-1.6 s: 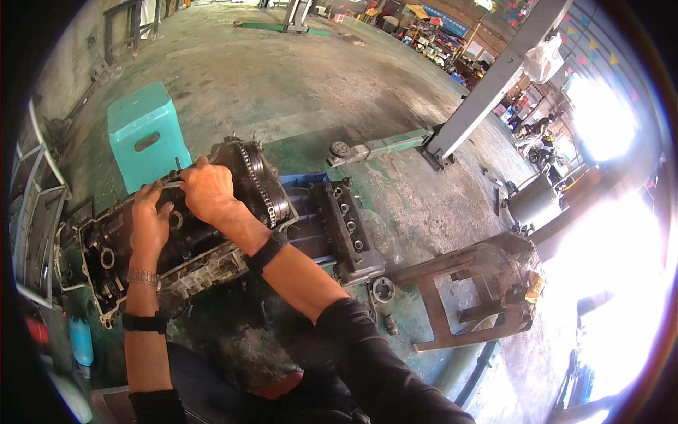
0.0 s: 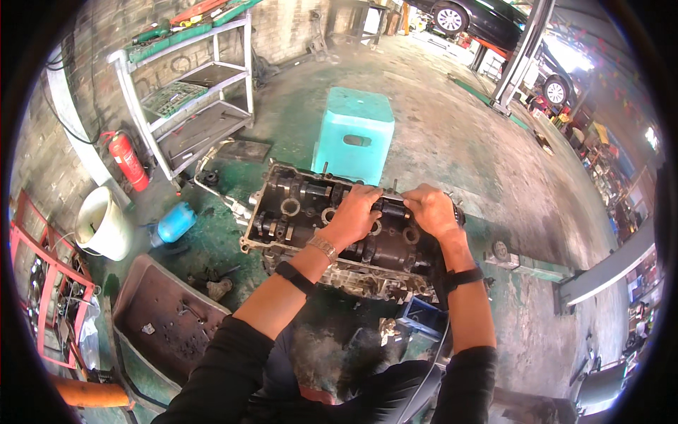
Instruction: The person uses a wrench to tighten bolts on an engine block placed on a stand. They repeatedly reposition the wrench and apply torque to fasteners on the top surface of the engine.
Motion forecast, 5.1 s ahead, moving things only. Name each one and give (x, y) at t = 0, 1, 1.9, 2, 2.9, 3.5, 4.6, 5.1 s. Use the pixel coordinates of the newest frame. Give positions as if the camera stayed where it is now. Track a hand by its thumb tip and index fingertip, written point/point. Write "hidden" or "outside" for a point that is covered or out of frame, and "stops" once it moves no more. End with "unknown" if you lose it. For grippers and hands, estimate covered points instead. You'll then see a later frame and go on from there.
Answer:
metal wrench: (393, 196) (394, 196) (392, 195) (392, 195) (379, 190) stops
left hand: (380, 214)/(383, 191) (378, 213)/(382, 193) (377, 213)/(383, 193) (376, 214)/(382, 194) (363, 207)/(370, 184) stops
right hand: (408, 202)/(405, 197) (407, 199)/(406, 195) (399, 197)/(414, 190) (399, 198)/(413, 189) (387, 196)/(406, 183) (387, 196)/(405, 183) (388, 197)/(400, 191) (389, 196)/(400, 190)

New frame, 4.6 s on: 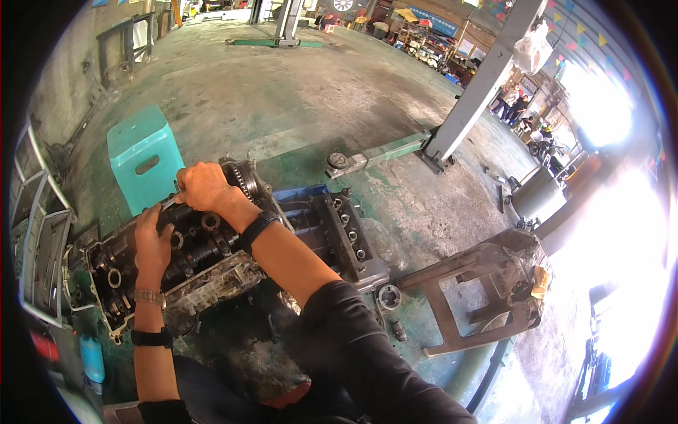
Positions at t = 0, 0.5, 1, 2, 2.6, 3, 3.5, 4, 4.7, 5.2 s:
metal wrench: (171, 200) (169, 200) (168, 199) (177, 198) (150, 216) (142, 219) (141, 220) stops
left hand: (168, 227)/(157, 203) (168, 227)/(157, 202) (168, 226)/(146, 194) (131, 238)/(126, 221) (140, 233)/(130, 218) (137, 244)/(130, 226) (135, 244)/(128, 224) stops
right hand: (178, 201)/(186, 188) (178, 200)/(185, 187) (179, 198)/(186, 187) (190, 193)/(195, 185) (160, 213)/(164, 206) (154, 215)/(161, 212) (153, 222)/(157, 220) stops

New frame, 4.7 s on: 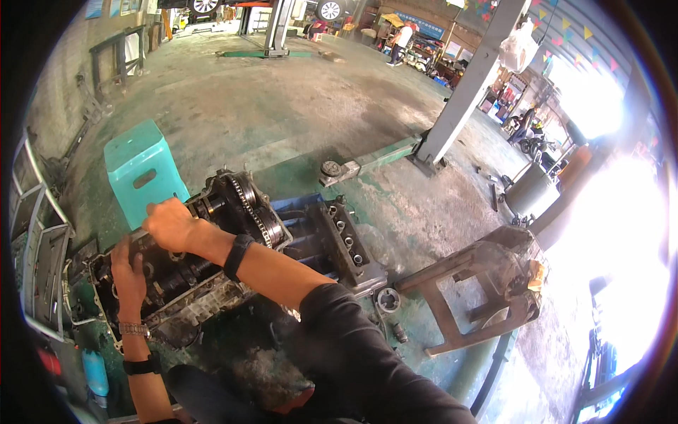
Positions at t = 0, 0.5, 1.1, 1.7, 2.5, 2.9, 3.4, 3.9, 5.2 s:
right hand: (159, 236)/(157, 231) (158, 235)/(156, 228) (153, 219)/(149, 221) (144, 225)/(147, 219) (142, 229)/(155, 214) (151, 222)/(162, 214) (153, 219)/(164, 209) (144, 227)/(155, 212) (144, 223)/(160, 209)

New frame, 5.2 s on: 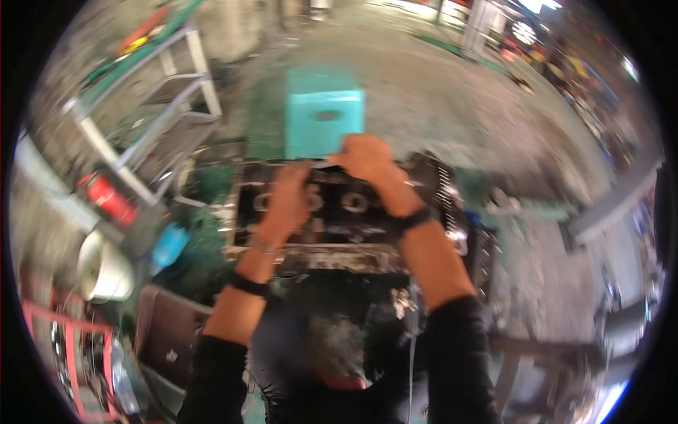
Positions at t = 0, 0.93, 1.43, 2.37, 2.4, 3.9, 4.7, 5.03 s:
metal wrench: (322, 164) (333, 175) (318, 177) (311, 177) (311, 178) (311, 181) (310, 181) (327, 188)
left hand: (311, 188)/(310, 166) (318, 187)/(310, 159) (300, 186)/(301, 174) (288, 171)/(290, 156) (288, 171)/(290, 156) (291, 174)/(293, 164) (293, 176)/(295, 166) (315, 185)/(315, 176)
right hand: (327, 157)/(348, 153) (344, 169)/(359, 161) (333, 184)/(345, 186) (322, 183)/(333, 182) (322, 183)/(333, 183) (323, 201)/(324, 197) (322, 202)/(325, 198) (344, 199)/(340, 195)

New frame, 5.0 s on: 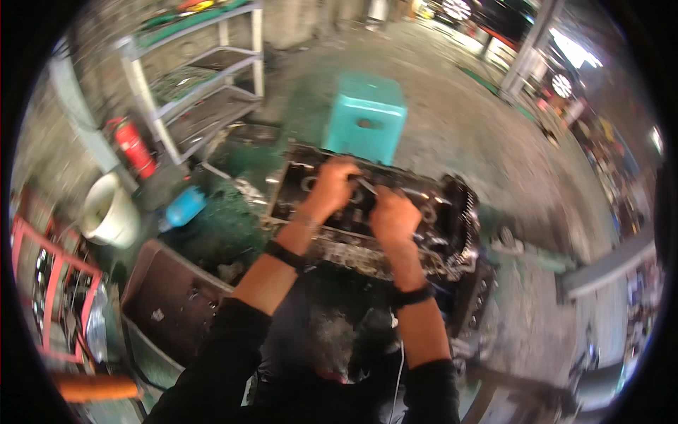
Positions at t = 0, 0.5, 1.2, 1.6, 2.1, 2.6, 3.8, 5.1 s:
metal wrench: (367, 185) (365, 172) (333, 176) (327, 172) (321, 175) (320, 175) (338, 159) (344, 157)
left hand: (355, 181)/(358, 173) (298, 162)/(303, 155) (316, 178)/(318, 164) (307, 176)/(313, 163) (303, 175)/(312, 161) (302, 173)/(312, 162) (311, 175)/(315, 144) (317, 178)/(323, 150)
right hand: (380, 199)/(377, 195) (379, 180)/(378, 175) (344, 182)/(344, 179) (343, 178)/(342, 178) (332, 195)/(331, 191) (330, 198)/(332, 192) (351, 165)/(350, 163) (357, 159)/(354, 155)

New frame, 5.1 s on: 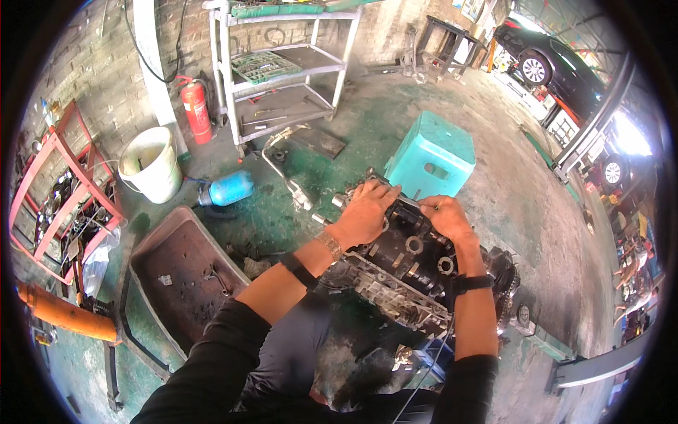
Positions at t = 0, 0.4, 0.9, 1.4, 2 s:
right hand: (425, 209)/(422, 204) (424, 212)/(421, 205) (421, 216)/(415, 206) (418, 215)/(416, 211) (411, 225)/(411, 220)

